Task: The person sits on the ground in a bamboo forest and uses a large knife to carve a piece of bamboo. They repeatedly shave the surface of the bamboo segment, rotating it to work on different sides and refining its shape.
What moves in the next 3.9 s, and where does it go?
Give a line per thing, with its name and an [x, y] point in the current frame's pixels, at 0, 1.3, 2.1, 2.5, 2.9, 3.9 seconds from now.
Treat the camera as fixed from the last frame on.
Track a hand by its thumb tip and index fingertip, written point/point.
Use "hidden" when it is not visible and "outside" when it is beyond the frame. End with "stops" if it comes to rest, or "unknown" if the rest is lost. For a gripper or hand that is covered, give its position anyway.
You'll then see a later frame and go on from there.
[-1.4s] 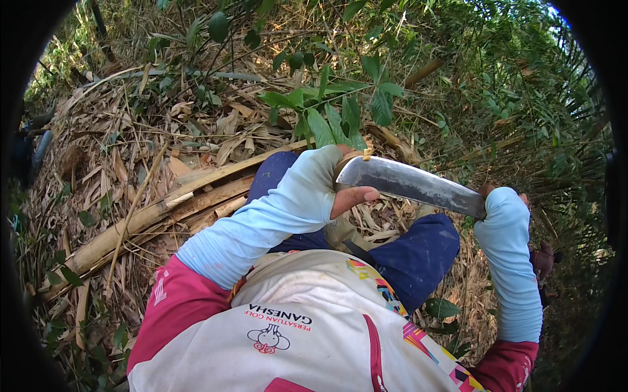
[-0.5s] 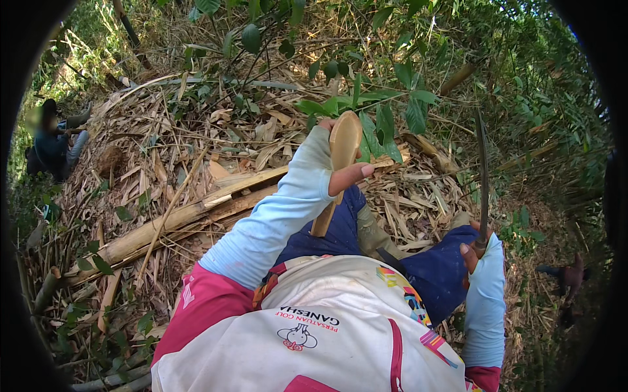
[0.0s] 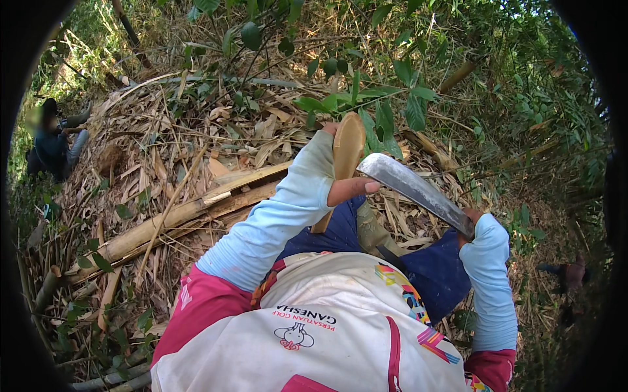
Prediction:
large steel knife: [420, 191] [424, 188] [427, 193] [430, 187] [428, 193] [440, 190]
carved bamboo piece: [345, 157] [358, 147] [362, 154] [365, 151] [365, 150] [372, 154]
left hand: [378, 190]/[349, 131] [381, 197]/[357, 136] [384, 203]/[364, 150] [389, 197]/[370, 151] [389, 205]/[366, 145] [396, 200]/[373, 157]
right hand: [464, 232]/[466, 211] [490, 221]/[487, 194] [494, 221]/[490, 203] [497, 216]/[494, 198] [490, 224]/[491, 202] [509, 213]/[507, 201]

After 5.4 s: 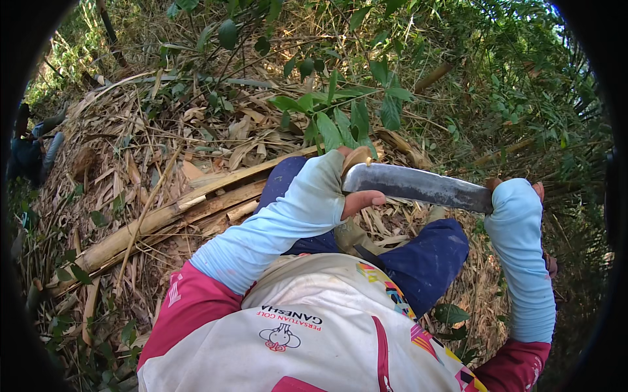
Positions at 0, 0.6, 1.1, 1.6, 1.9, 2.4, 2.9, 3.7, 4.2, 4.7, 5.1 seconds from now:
large steel knife: [426, 187] [430, 189] [429, 193] [417, 184] [452, 172] [441, 182] [393, 195] [397, 204] [402, 202] [403, 204] [411, 181]
carved bamboo piece: [355, 159] [361, 160] [362, 166] [349, 157] [345, 161] [329, 151] [336, 158] [348, 164] [353, 164] [354, 168] [357, 210]
left hand: [381, 202]/[362, 162] [381, 206]/[363, 159] [382, 212]/[360, 162] [381, 199]/[365, 168] [376, 191]/[350, 149] [350, 144]/[345, 148] [353, 205]/[346, 133] [364, 220]/[351, 157] [371, 221]/[357, 166] [377, 223]/[366, 178] [377, 245]/[364, 213]
right hand: [498, 200]/[494, 186] [500, 209]/[496, 195] [499, 209]/[497, 193] [480, 220]/[482, 200] [444, 231]/[445, 220] [428, 240]/[432, 229] [439, 235]/[443, 212] [461, 232]/[459, 208] [466, 231]/[466, 210] [463, 231]/[465, 212] [466, 219]/[466, 204]

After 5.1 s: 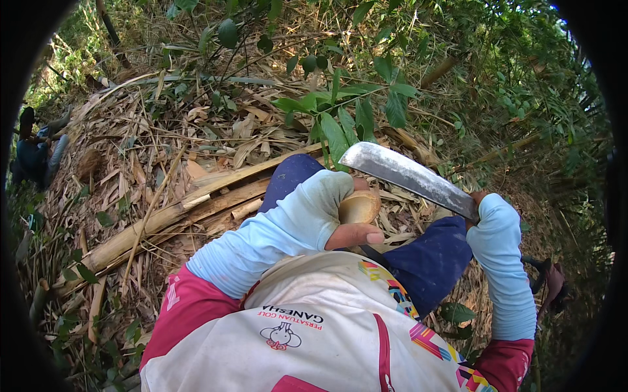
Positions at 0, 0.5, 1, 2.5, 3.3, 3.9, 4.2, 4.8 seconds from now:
large steel knife: [416, 178] [411, 206] [412, 223] [390, 234] [398, 230] [496, 132] [490, 163] [416, 195]
carved bamboo piece: [358, 209] [341, 185] [365, 194] [371, 208] [378, 207] [368, 212] [352, 175] [362, 161]
left hand: [378, 246]/[365, 212] [367, 245]/[362, 180] [378, 259]/[375, 200] [378, 268]/[375, 220] [395, 258]/[382, 225] [390, 250]/[367, 212] [377, 197]/[357, 158] [387, 211]/[375, 160]
right hand: [472, 217]/[472, 202] [470, 237]/[470, 215] [482, 238]/[479, 217] [470, 239]/[463, 218] [475, 237]/[471, 220] [499, 199]/[500, 187] [469, 220]/[478, 204] [471, 226]/[471, 203]

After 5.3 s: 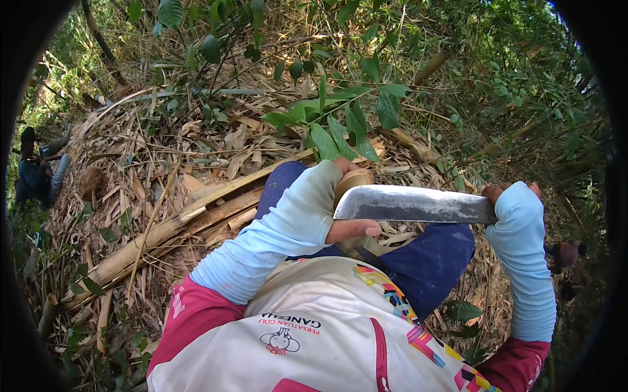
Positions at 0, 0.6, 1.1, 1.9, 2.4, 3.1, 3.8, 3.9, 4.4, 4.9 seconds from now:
large steel knife: [422, 205] [430, 202] [429, 199] [433, 188] [420, 179] [401, 178] [380, 187] [379, 188] [326, 202] [329, 200]
carved bamboo piece: [353, 181] [358, 185] [358, 183] [282, 165] [265, 170] [297, 172] [293, 172] [293, 172] [303, 164] [311, 162]
left hand: [374, 235]/[357, 182] [382, 229]/[362, 194] [387, 225]/[365, 195] [281, 140]/[282, 117] [247, 149]/[261, 118] [321, 194]/[305, 132] [318, 200]/[305, 130] [317, 202]/[303, 132] [322, 243]/[314, 140] [331, 238]/[317, 146]
right hand: [497, 218]/[490, 196] [506, 212]/[502, 194] [503, 211]/[500, 194] [425, 221]/[436, 195] [405, 231]/[423, 194] [388, 227]/[398, 225] [376, 234]/[384, 229] [376, 235]/[383, 229] [382, 231]/[385, 213] [390, 230]/[392, 212]

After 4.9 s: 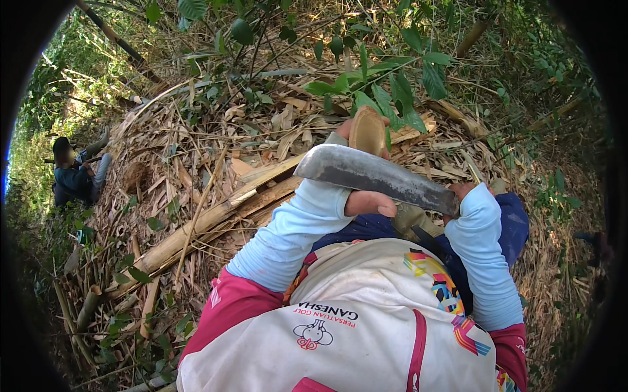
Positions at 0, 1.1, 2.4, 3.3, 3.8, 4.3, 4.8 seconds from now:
large steel knife: [385, 177] [396, 171] [393, 182] [321, 171] [299, 158] [312, 136] [323, 114]
carved bamboo piece: [367, 137] [382, 131] [388, 140] [393, 152] [378, 147] [384, 136] [384, 125]
left hand: [392, 219]/[371, 120] [410, 175]/[389, 138] [392, 216]/[389, 128] [401, 229]/[395, 141] [393, 195]/[384, 146] [398, 169]/[383, 135] [388, 141]/[376, 126]
right hand: [448, 210]/[450, 190] [451, 213]/[453, 190] [448, 223]/[454, 203] [413, 206]/[409, 176] [395, 195]/[394, 168] [394, 180]/[397, 162] [390, 171]/[395, 155]

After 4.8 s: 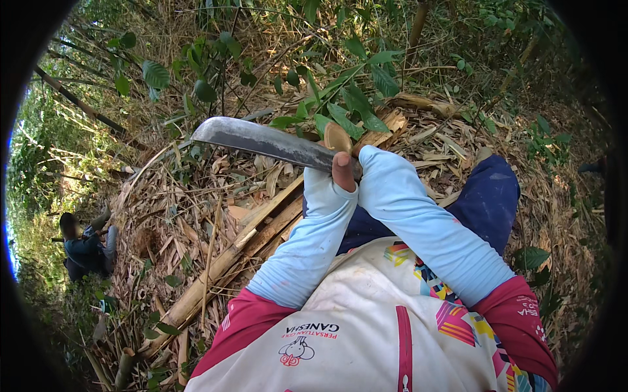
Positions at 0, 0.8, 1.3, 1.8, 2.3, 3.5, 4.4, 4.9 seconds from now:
large steel knife: [286, 147] [293, 173] [290, 181] [298, 183] [297, 166] [310, 162] [302, 153] [303, 133]
carved bamboo piece: [338, 140] [333, 153] [338, 154] [353, 154] [355, 149] [345, 152] [351, 149] [348, 136]
left hand: [342, 153]/[333, 143] [371, 196]/[335, 143] [375, 208]/[345, 139] [393, 197]/[368, 153] [386, 174]/[365, 159] [375, 195]/[347, 141] [356, 180]/[347, 150] [350, 160]/[339, 130]
right hand: [359, 177]/[361, 162] [373, 195]/[363, 161] [374, 195]/[363, 162] [387, 192]/[372, 163] [380, 186]/[380, 175] [382, 199]/[381, 175] [378, 194]/[379, 178] [375, 181]/[375, 170]

